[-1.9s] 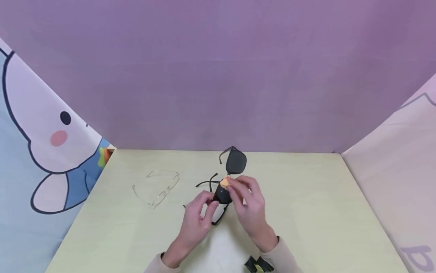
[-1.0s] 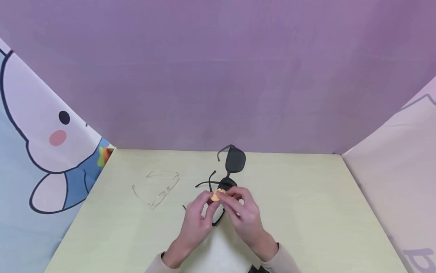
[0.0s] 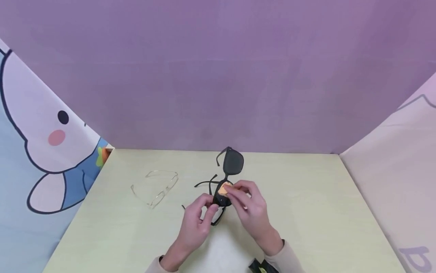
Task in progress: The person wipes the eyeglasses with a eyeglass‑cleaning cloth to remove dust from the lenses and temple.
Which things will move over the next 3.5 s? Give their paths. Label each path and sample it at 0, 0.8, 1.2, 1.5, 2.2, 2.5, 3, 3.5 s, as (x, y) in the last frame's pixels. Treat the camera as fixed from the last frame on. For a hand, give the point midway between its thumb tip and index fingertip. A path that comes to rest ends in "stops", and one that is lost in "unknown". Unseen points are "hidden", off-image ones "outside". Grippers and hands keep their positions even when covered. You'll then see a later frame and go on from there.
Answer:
orange cleaning cloth: (224, 190) (220, 197) (226, 185) (215, 198) (226, 185) (219, 198) (234, 188) (239, 185)
right hand: (226, 191) (222, 199) (229, 187) (218, 197) (228, 186) (222, 199) (236, 189) (242, 182)

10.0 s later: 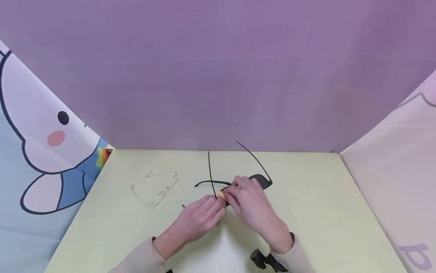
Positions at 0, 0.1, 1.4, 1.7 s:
right hand: (225, 195) (228, 192) (222, 188) (216, 193)

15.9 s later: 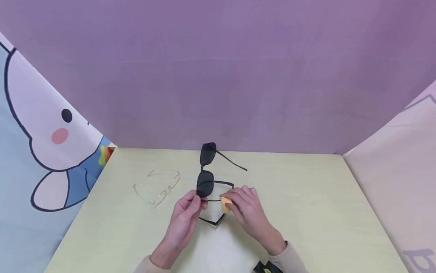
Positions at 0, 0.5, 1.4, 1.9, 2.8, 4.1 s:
black sunglasses: (205, 168) (211, 170) (201, 171) (196, 169) (218, 184) (219, 189)
orange cleaning cloth: (226, 204) (219, 206) (227, 202) (237, 196) (243, 167) (242, 178)
left hand: (202, 197) (210, 198) (200, 199) (195, 197) (210, 215) (209, 220)
right hand: (221, 200) (215, 202) (224, 198) (236, 192) (242, 160) (240, 174)

